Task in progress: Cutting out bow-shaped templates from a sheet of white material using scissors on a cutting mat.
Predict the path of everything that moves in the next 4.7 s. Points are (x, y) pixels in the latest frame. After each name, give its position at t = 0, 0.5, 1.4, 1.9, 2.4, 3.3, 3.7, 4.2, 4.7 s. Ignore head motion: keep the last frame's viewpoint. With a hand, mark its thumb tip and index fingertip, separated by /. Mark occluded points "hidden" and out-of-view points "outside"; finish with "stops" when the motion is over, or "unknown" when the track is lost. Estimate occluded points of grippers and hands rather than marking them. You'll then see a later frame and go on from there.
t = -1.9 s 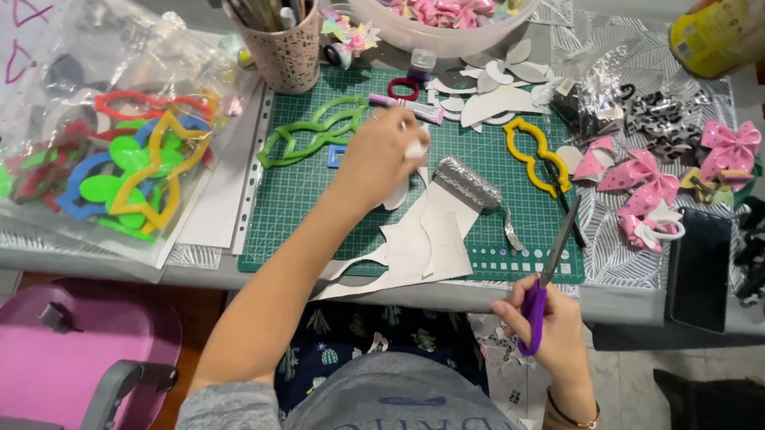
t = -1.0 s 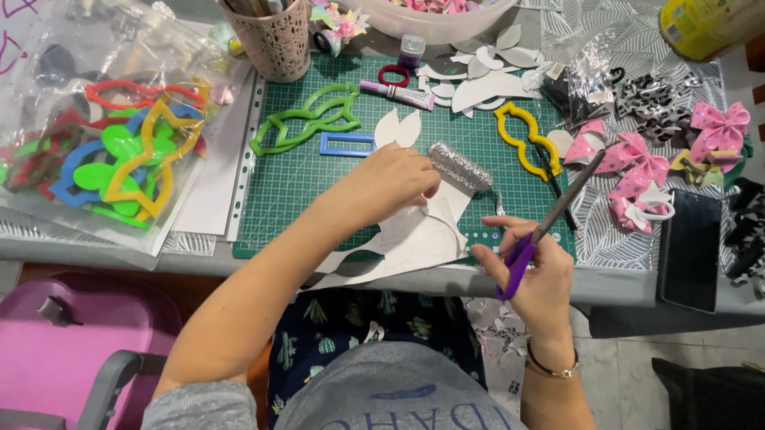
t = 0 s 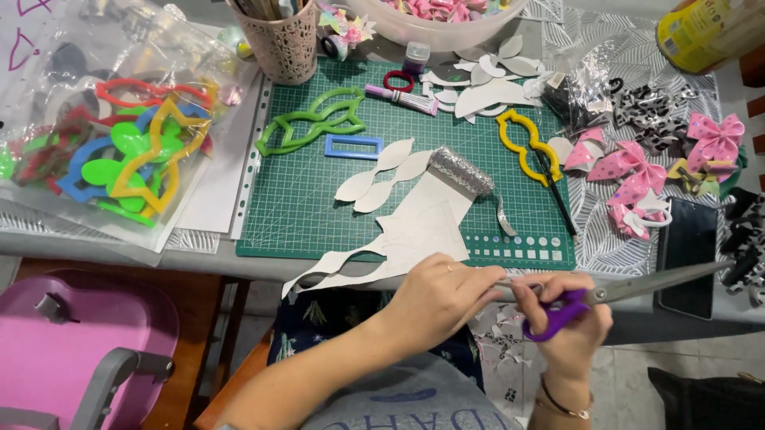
purple-handled scissors: (598, 295) (694, 331) (497, 235) (509, 250) (516, 249) (509, 171) (457, 308) (429, 290) (426, 283)
white sheet with traced bow outlines: (416, 239) (416, 239) (409, 243) (414, 247) (413, 251) (415, 245) (374, 195) (369, 197) (371, 208)
thin white scrap strip: (507, 282) (538, 376) hidden hidden hidden hidden hidden hidden hidden
left hand: (502, 295)/(498, 278) (409, 349)/(411, 338) (418, 315)/(429, 309) (425, 288)/(415, 259) (430, 287)/(414, 256) (426, 268)/(423, 268) (395, 219)/(375, 249) (399, 220)/(361, 263) (405, 236)/(377, 279)
right hand: (519, 286)/(544, 299) (630, 328)/(657, 347) (458, 252)/(478, 257) (459, 273)/(483, 277) (463, 265)/(486, 272) (447, 201)/(472, 203) (439, 359)/(443, 340) (417, 329)/(416, 327) (414, 327)/(408, 320)

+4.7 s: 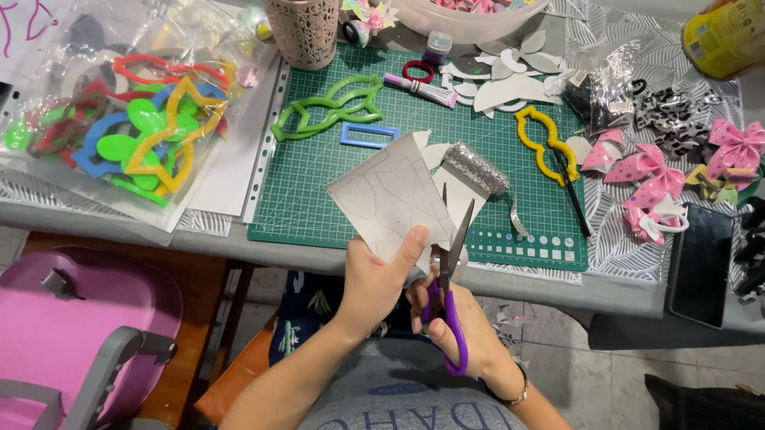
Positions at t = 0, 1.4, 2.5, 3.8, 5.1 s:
white sheet with traced bow outlines: (388, 201) (399, 205) (413, 215) (425, 225) (434, 240)
left hand: (424, 231)/(394, 273) (434, 249)/(381, 281) (441, 256)/(390, 289) (439, 262)/(363, 273) (436, 264)/(379, 283)
right hand: (434, 324)/(423, 316) (432, 330)/(443, 326) (440, 335)/(444, 325) (439, 336)/(463, 328) (443, 335)/(464, 324)

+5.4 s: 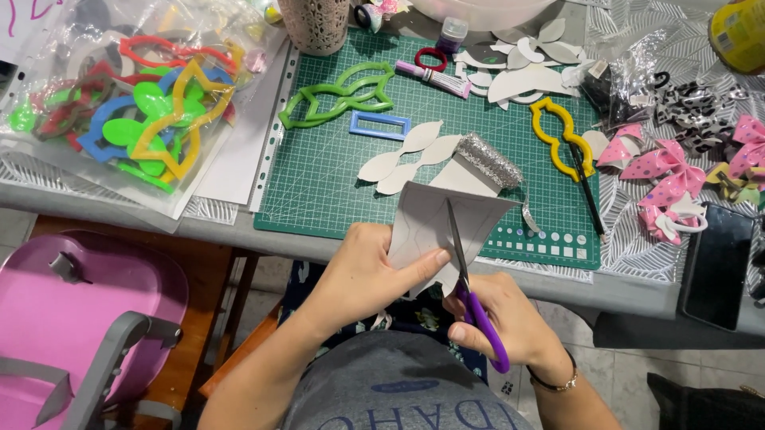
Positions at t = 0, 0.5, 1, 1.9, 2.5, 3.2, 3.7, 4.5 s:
purple-handled scissors: (464, 277) (466, 275) (465, 277) (465, 275) (467, 274) (471, 262) stops
white sheet with traced bow outlines: (440, 231) (440, 235) (440, 244) (439, 246) (442, 247) (452, 256) (448, 258) (444, 259)
left hand: (444, 256)/(384, 271) (444, 244)/(414, 264) (447, 250)/(428, 263) (445, 254)/(426, 270) (453, 227)/(447, 226) (446, 239)/(413, 266) (448, 229)/(428, 252) (452, 227)/(432, 254)
right hand: (448, 330)/(469, 318) (436, 316)/(453, 317) (431, 308)/(455, 314) (439, 306)/(456, 310) (437, 305)/(455, 308) (432, 311)/(422, 271) (429, 306)/(422, 281) (426, 308)/(444, 317)

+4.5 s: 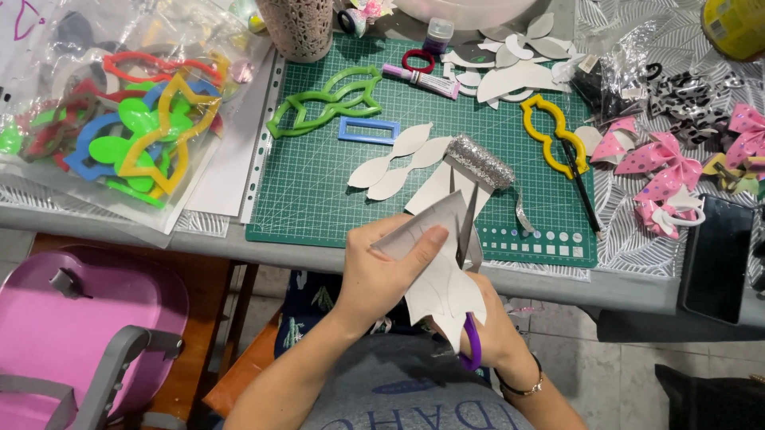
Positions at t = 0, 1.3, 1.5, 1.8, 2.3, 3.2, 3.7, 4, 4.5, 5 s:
purple-handled scissors: (464, 265) (460, 272) (461, 275) (462, 274) (470, 268) (509, 221) (532, 221) (529, 234) (466, 335) (461, 291)
white sheet with traced bow outlines: (435, 263) (426, 273) (425, 286) (424, 283) (425, 266) (411, 245) (433, 217) (419, 225) (405, 206) (422, 223)
left hand: (441, 230)/(424, 258) (442, 241)/(419, 266) (448, 245)/(414, 278) (448, 247)/(422, 275) (445, 257)/(435, 255) (398, 233)/(412, 213) (397, 364)/(437, 254) (438, 252)/(428, 300) (420, 229)/(428, 273) (436, 249)/(435, 281)
right hand: (421, 311)/(440, 320) (437, 318)/(451, 313) (435, 309)/(444, 309) (434, 306)/(455, 312) (439, 303)/(462, 308) (463, 255)/(468, 248) (483, 235)/(484, 241) (474, 249)/(478, 252) (466, 389)/(470, 375) (453, 342)/(459, 328)

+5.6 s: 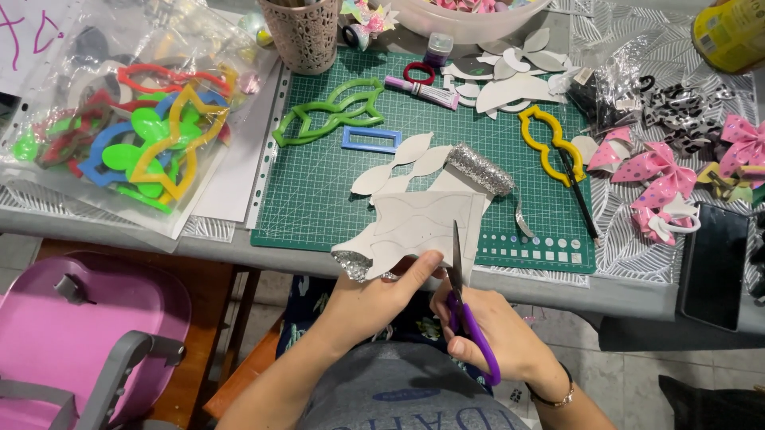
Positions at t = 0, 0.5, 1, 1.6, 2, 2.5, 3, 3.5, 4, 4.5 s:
white sheet with traced bow outlines: (421, 229) (423, 233) (426, 238) (424, 239) (426, 240) (415, 237) (426, 251) (427, 255) stops
left hand: (437, 255)/(443, 273) (438, 259)/(443, 256) (440, 265)/(443, 249) (441, 268)/(439, 242) (441, 269)/(442, 245) (384, 236)/(382, 195) (434, 250)/(401, 270) (431, 254)/(383, 273) (433, 254)/(383, 277) (432, 259)/(375, 279)
right hand: (450, 344)/(455, 332) (447, 342)/(464, 337) (446, 342)/(458, 333) (446, 341)/(460, 332) (443, 341)/(464, 334) (444, 338)/(460, 335) (458, 336)/(453, 334) (444, 330)/(447, 326) (440, 329)/(449, 333) (437, 324)/(446, 327)

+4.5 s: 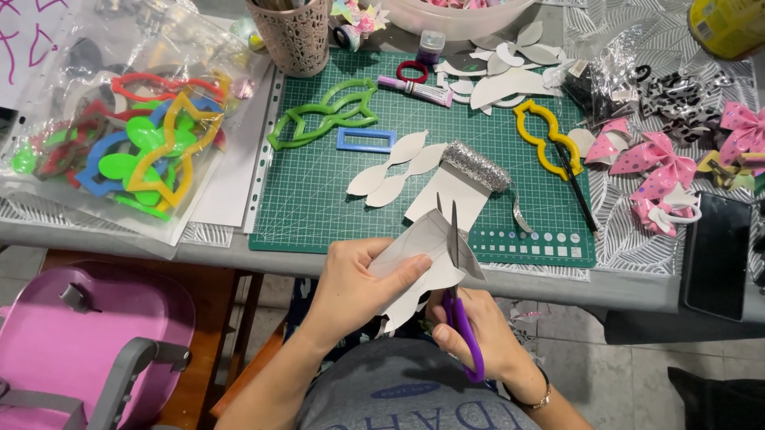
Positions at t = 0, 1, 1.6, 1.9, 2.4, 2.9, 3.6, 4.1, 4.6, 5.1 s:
purple-handled scissors: (453, 287) (466, 264) (461, 279) (455, 284) (447, 289) (450, 290) (447, 287) (450, 288) (450, 290) (454, 294)
white sheet with traced bow outlines: (422, 259) (431, 231) (412, 203) (425, 211) (430, 214) (430, 215) (439, 220) (440, 221) (448, 228) (448, 230)
left hand: (426, 259)/(370, 281) (437, 295)/(430, 285) (430, 236)/(437, 258) (427, 242)/(420, 268) (425, 248)/(418, 269) (424, 249)/(415, 268) (428, 252)/(421, 282) (428, 252)/(416, 285) (430, 261)/(408, 294) (428, 266)/(410, 294)
right hand: (432, 325)/(443, 327) (437, 298)/(453, 310) (435, 319)/(453, 318) (445, 338)/(454, 326) (438, 344)/(445, 327) (436, 341)/(454, 331) (435, 341)/(445, 325) (434, 337)/(454, 330) (440, 343)/(454, 328) (442, 342)/(462, 333)

